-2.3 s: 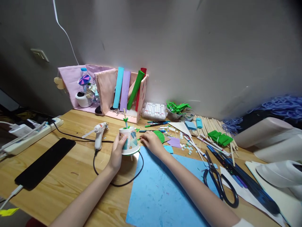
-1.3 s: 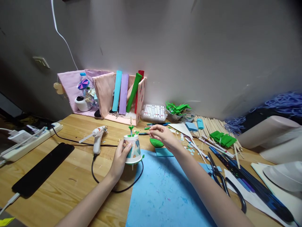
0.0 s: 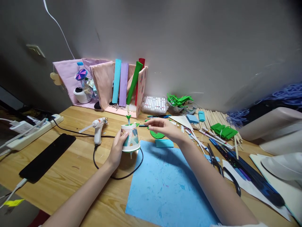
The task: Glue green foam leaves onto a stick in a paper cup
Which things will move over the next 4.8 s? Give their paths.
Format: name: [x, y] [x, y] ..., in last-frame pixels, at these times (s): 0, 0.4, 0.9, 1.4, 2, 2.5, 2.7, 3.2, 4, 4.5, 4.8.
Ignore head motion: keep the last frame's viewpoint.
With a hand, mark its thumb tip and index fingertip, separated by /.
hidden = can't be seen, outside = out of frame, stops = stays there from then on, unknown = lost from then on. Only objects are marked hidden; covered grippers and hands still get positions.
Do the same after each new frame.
paper cup with leafy stick: [131, 137] [138, 145] [142, 148] [138, 143] [137, 144] [139, 146] [140, 146] [142, 147] [142, 148] [140, 147] [128, 137]
small green foam leaf: [147, 128] [154, 119] [153, 121] [152, 131] [151, 145] [153, 148] [156, 149] [160, 152] [160, 153] hidden hidden
left hand: [127, 132]/[131, 129] [136, 141]/[138, 135] [145, 151]/[142, 135] [145, 151]/[137, 134] [142, 151]/[134, 136] [144, 153]/[138, 137] [143, 154]/[139, 137] [145, 155]/[142, 139] [146, 156]/[142, 139] [146, 157]/[139, 137] [130, 139]/[125, 129]
right hand: [149, 128]/[144, 126] [155, 120]/[156, 118] [154, 120]/[154, 120] [152, 129]/[153, 131] [152, 141]/[153, 146] [157, 143]/[155, 150] [160, 144]/[159, 149] [165, 146]/[164, 151] [166, 147]/[164, 153] [161, 125]/[155, 128] [146, 126]/[143, 125]

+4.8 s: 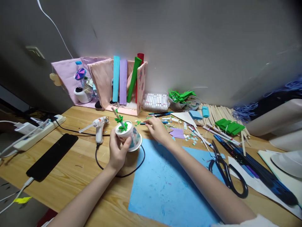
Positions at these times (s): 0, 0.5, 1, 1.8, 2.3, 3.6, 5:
paper cup with leafy stick: [128, 136] [123, 134] [127, 135] [126, 135] [126, 135] [128, 136] [139, 146]
small green foam leaf: hidden hidden hidden hidden [135, 120] [142, 124] [139, 116]
left hand: [130, 137]/[125, 128] [125, 132]/[122, 128] [128, 133]/[125, 129] [127, 132]/[124, 128] [127, 132]/[124, 129] [129, 133]/[126, 127] [137, 142]/[139, 134]
right hand: [147, 124]/[144, 123] [138, 123]/[138, 125] [141, 123]/[140, 123] [137, 124]/[136, 124] [136, 120]/[136, 121] [143, 127]/[142, 130] [146, 117]/[141, 120]

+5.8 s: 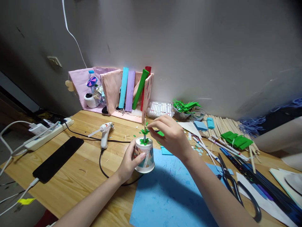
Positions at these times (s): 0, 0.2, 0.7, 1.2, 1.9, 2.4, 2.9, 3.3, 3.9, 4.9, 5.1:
paper cup with leafy stick: [145, 155] [145, 155] [145, 155] [144, 155] [141, 152] [138, 146] [135, 145] [138, 150] [141, 155] stops
left hand: [146, 152]/[146, 143] [146, 152]/[146, 143] [146, 153]/[146, 142] [145, 155]/[144, 142] [149, 152]/[140, 139] [145, 147]/[135, 137] [143, 144]/[130, 136] [144, 148]/[137, 139] [147, 152]/[141, 142] stops
right hand: [152, 127]/[149, 131] [151, 128]/[149, 131] [152, 127]/[150, 131] [152, 129]/[149, 130] [151, 122]/[149, 127] [145, 132]/[145, 132] [146, 129]/[144, 132] [148, 125]/[147, 125] [143, 130]/[141, 132] stops

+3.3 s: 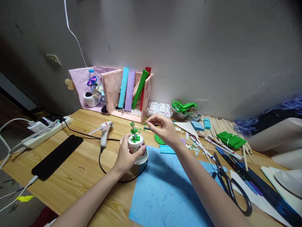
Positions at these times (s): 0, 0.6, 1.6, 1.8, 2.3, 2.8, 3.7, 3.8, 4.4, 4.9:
paper cup with leafy stick: [137, 148] [141, 153] [140, 153] [140, 153] [140, 154] [141, 154] [139, 153] [139, 153] [127, 140] [129, 141]
small green foam leaf: [145, 124] [140, 129] [139, 128] [139, 129] [139, 130] [140, 129] [140, 130] [140, 130] hidden hidden
left hand: [144, 146]/[136, 137] [146, 150]/[141, 140] [146, 150]/[141, 141] [147, 151]/[141, 140] [146, 152]/[141, 140] [147, 153]/[141, 142] [147, 152]/[141, 142] [147, 151]/[140, 140] [128, 133]/[122, 130] [132, 135]/[126, 133]
right hand: [148, 124]/[147, 124] [144, 128]/[141, 130] [143, 129]/[139, 130] [143, 130]/[140, 132] [143, 130]/[140, 132] [144, 130]/[142, 132] [144, 132]/[141, 135] [144, 132]/[141, 135] [141, 134]/[140, 134] [140, 132]/[140, 133]

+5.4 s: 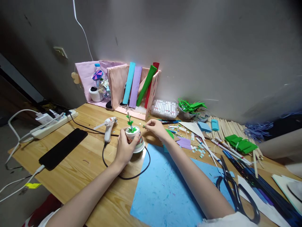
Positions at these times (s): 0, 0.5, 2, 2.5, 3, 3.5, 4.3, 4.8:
small green foam leaf: [144, 126] hidden hidden [149, 127] [141, 131] [139, 133] stops
left hand: [137, 134]/[131, 130] [146, 141]/[136, 132] [141, 135]/[131, 130] [143, 138]/[132, 130] [145, 141]/[133, 130] stops
right hand: [143, 126]/[146, 127] [152, 119]/[150, 117] [155, 156]/[155, 156] [151, 133]/[150, 133] [143, 131]/[142, 127] [141, 134]/[141, 129] [139, 138]/[146, 129] [139, 137]/[150, 128]

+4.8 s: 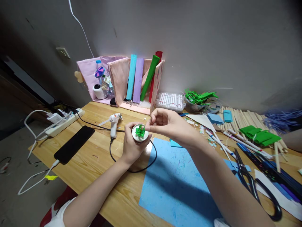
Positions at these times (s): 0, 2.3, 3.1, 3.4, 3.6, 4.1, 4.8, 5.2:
paper cup with leafy stick: [140, 135] [121, 162] [145, 143] [146, 145] stops
white hot glue gun: [115, 122] hidden [194, 134] [192, 134] [192, 133] [193, 133] [195, 133] [196, 134]
left hand: [151, 136]/[138, 125] [102, 154]/[135, 141] [153, 137]/[146, 131] [155, 140]/[148, 137] [155, 140]/[149, 137] [155, 140]/[149, 136] [155, 139]/[151, 136] [154, 139]/[152, 136]

